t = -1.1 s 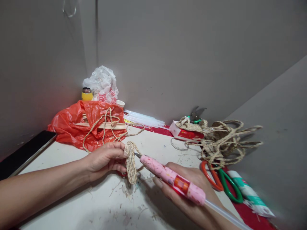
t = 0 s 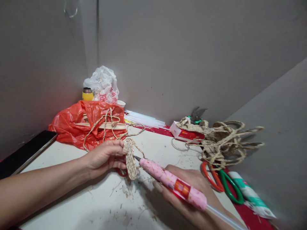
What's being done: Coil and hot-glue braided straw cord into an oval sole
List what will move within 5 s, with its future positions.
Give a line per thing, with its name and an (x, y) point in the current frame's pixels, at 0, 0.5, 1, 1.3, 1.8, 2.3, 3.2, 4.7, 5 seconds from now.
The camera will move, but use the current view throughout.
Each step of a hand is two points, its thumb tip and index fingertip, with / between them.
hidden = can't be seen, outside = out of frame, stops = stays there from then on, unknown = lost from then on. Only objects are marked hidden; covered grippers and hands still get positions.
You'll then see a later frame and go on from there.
oval sole of coiled braided straw cord: (130, 159) (123, 139) (128, 153) (138, 178) (140, 180) (140, 181) (150, 183) (155, 176) (157, 170)
pink hot glue gun: (174, 184) (161, 199) (147, 190) (152, 204) stops
left hand: (129, 154)/(131, 153) (122, 135)/(119, 134) (129, 151)/(123, 149) (140, 173)/(135, 171) (142, 176)/(136, 171) (144, 175)/(136, 173) (147, 179)/(143, 176) (140, 174)/(135, 158) (124, 140)/(115, 157)
right hand: (156, 181)/(169, 195) (157, 197)/(170, 207) (160, 197)/(156, 189) (155, 173)/(146, 170) (149, 178)/(152, 194) (147, 176)/(149, 190) (154, 175)/(154, 179) (156, 187)/(155, 174) (156, 180)/(153, 170)

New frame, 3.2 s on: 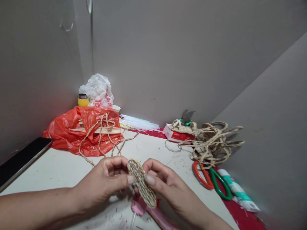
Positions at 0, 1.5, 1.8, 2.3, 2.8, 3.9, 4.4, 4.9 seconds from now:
oval sole of coiled braided straw cord: (142, 183) (146, 176) (149, 171) (144, 176) (136, 179) (131, 176) (125, 171) (112, 136)
left hand: (138, 180)/(135, 177) (131, 174)/(128, 161) (117, 144)/(110, 160) (137, 192)/(138, 170) (137, 195)/(136, 175) (134, 189)/(132, 173) (124, 171)/(130, 169) (113, 138)/(106, 140)
right hand: (145, 175)/(146, 180) (148, 187)/(146, 175) (148, 180)/(145, 171) (142, 186)/(136, 179) (141, 200)/(135, 176) (140, 204)/(139, 177) (152, 167)/(146, 163) (163, 195)/(163, 191)

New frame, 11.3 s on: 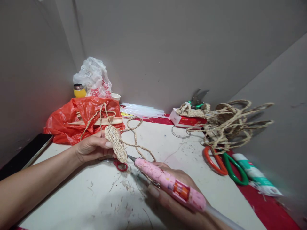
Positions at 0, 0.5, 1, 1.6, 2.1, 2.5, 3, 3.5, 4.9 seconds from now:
oval sole of coiled braided straw cord: (116, 144) (115, 142) (115, 140) (122, 159) (131, 180) (132, 183) (134, 180) (134, 184) (131, 160)
left hand: (112, 147)/(120, 141) (112, 146)/(119, 138) (111, 144)/(118, 137) (121, 169)/(125, 156) (129, 194)/(131, 175) (131, 198)/(133, 179) (135, 195)/(135, 177) (135, 201)/(135, 182) (133, 168)/(128, 156)

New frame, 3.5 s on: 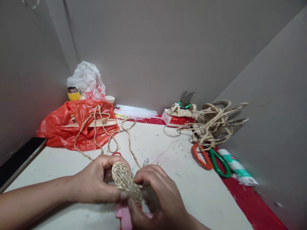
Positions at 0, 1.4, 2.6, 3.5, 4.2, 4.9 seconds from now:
oval sole of coiled braided straw cord: (127, 182) (123, 160) (132, 168) (129, 177) (131, 168) (132, 168)
left hand: (128, 198)/(128, 181) (125, 167)/(120, 156) (123, 161)/(124, 151) (129, 181)/(123, 175) (129, 178)/(126, 159) (125, 172)/(128, 170)
right hand: (138, 194)/(137, 187) (140, 180)/(141, 170) (149, 171)/(144, 161) (147, 176)/(139, 165) (148, 171)/(143, 163) (146, 174)/(142, 164)

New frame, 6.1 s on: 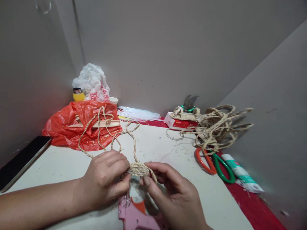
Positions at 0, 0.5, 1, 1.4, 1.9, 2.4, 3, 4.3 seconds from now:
oval sole of coiled braided straw cord: (134, 169) (134, 170) (135, 170) (135, 170) (135, 169) (138, 159) (128, 186) (136, 180)
left hand: (127, 173)/(130, 172) (126, 173)/(130, 174) (127, 172)/(130, 173) (127, 172)/(131, 173) (129, 172)/(130, 169) (111, 144)/(112, 144) (133, 156)/(127, 158) (156, 167)/(150, 158)
right hand: (146, 177)/(143, 168) (146, 177)/(142, 168) (145, 178)/(142, 169) (145, 178)/(142, 168) (147, 174)/(145, 166) (152, 161)/(155, 155) (145, 183)/(145, 171) (152, 171)/(149, 173)

